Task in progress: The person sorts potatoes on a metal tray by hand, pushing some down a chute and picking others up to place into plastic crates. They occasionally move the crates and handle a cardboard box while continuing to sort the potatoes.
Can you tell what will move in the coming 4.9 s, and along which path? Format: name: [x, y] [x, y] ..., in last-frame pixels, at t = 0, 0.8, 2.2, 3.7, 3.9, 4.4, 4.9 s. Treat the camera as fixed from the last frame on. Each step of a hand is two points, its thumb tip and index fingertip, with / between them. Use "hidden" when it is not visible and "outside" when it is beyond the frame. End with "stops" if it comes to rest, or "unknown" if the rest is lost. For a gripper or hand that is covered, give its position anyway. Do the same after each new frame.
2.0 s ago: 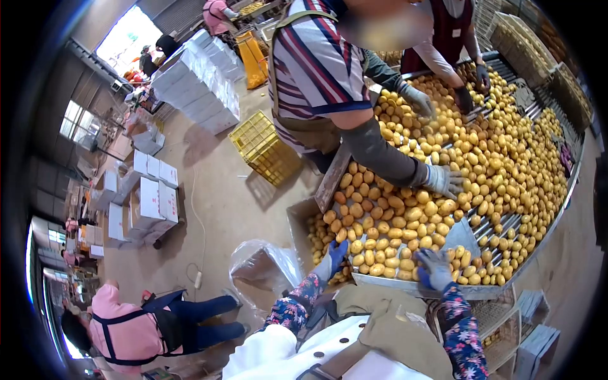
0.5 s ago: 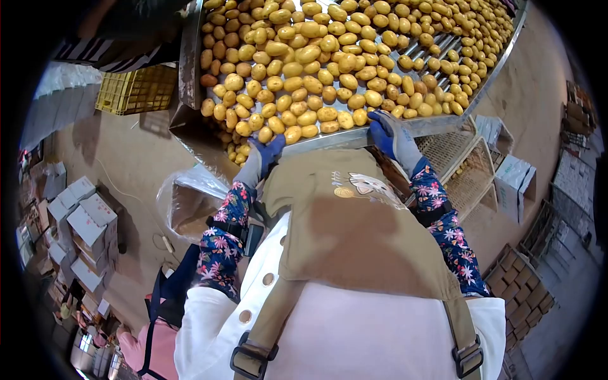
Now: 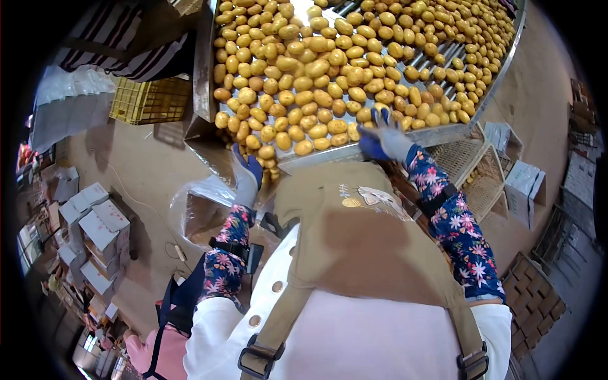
handful of yellow potatoes: hidden hidden hidden [439, 159] [447, 171] [472, 178] hidden
left hand: [252, 150]/[238, 140] [278, 68]/[264, 51] [288, 138]/[280, 111] [434, 154]/[449, 141] [442, 172]/[461, 159] [360, 121]/[365, 104] [303, 140]/[299, 116]
right hand: [373, 132]/[361, 123] [297, 156]/[291, 156] [443, 94]/[443, 87] [453, 143]/[441, 124] [460, 167]/[451, 153] [476, 175]/[475, 166] [341, 120]/[330, 108]

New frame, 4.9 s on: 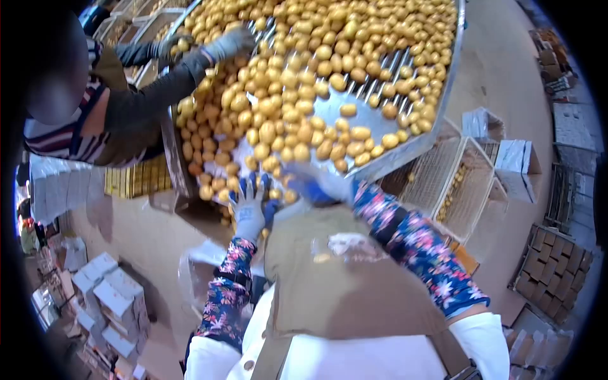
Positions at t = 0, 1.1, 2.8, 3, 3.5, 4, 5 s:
left hand: [272, 198]/[263, 176] [219, 192]/[209, 178] [257, 125]/[244, 117] [286, 169]/[275, 147] [218, 180]/[201, 169] [286, 182]/[283, 155] [272, 245]/[272, 244]
right hand: [296, 174]/[284, 165] [333, 159]/[332, 134] [415, 157]/[415, 142] [367, 139]/[370, 123] [294, 183]/[293, 163] [352, 151]/[347, 124] [314, 166]/[315, 153]

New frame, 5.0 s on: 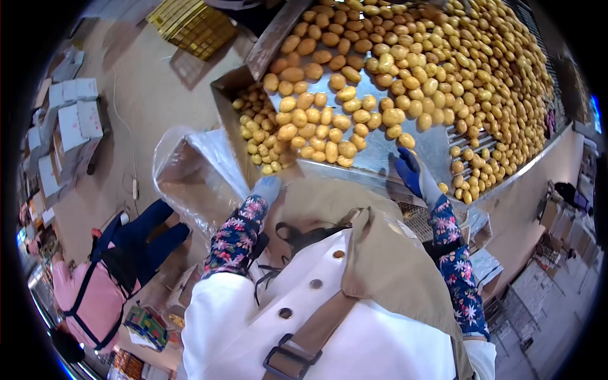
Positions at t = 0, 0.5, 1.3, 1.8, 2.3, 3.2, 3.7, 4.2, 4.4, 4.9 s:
left hand: [279, 183]/[278, 182] [275, 113]/[275, 97] [373, 109]/[380, 93] [416, 59]/[421, 50] [414, 142]/[419, 121] [342, 82]/[345, 56] [328, 146]/[333, 118] [384, 119]/[391, 99] [369, 121]/[371, 96] [323, 60]/[309, 37]
right hand: [397, 159]/[399, 148] [368, 138]/[391, 117] [395, 165]/[389, 154] [409, 163]/[407, 153] [408, 177]/[418, 160] [444, 200]/[447, 188] [409, 171]/[415, 152] [359, 157]/[361, 141] [403, 142]/[407, 129] [352, 137]/[348, 125]

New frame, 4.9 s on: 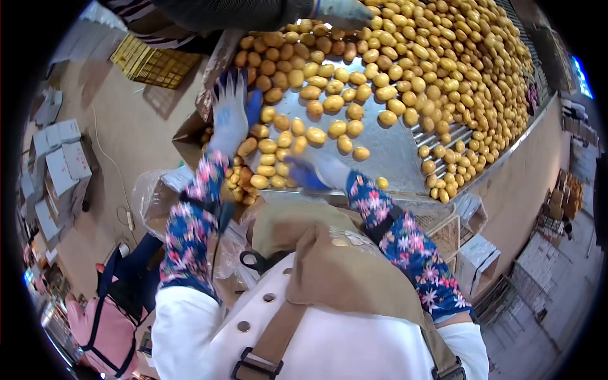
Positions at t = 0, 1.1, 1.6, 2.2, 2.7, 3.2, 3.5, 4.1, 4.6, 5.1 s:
small yellow potato: [382, 183] [371, 169] [379, 176] [387, 184] hidden hidden hidden hidden hidden [373, 219]
left hand: [261, 91]/[244, 69] [362, 92]/[356, 60] [331, 176]/[345, 160] [247, 156]/[232, 135] [301, 150]/[313, 137] [316, 119]/[325, 106] [308, 117]/[316, 100] [275, 160]/[274, 147] [273, 149]/[275, 128] [326, 170]/[335, 151]
right hand: [302, 163]/[300, 149] [374, 159]/[368, 163] [388, 135]/[391, 119] [393, 189]/[393, 166] [367, 182]/[365, 166] [393, 182]/[395, 168] [343, 172]/[338, 156] [303, 187]/[300, 180] [361, 171]/[362, 170] [387, 195]/[369, 188]

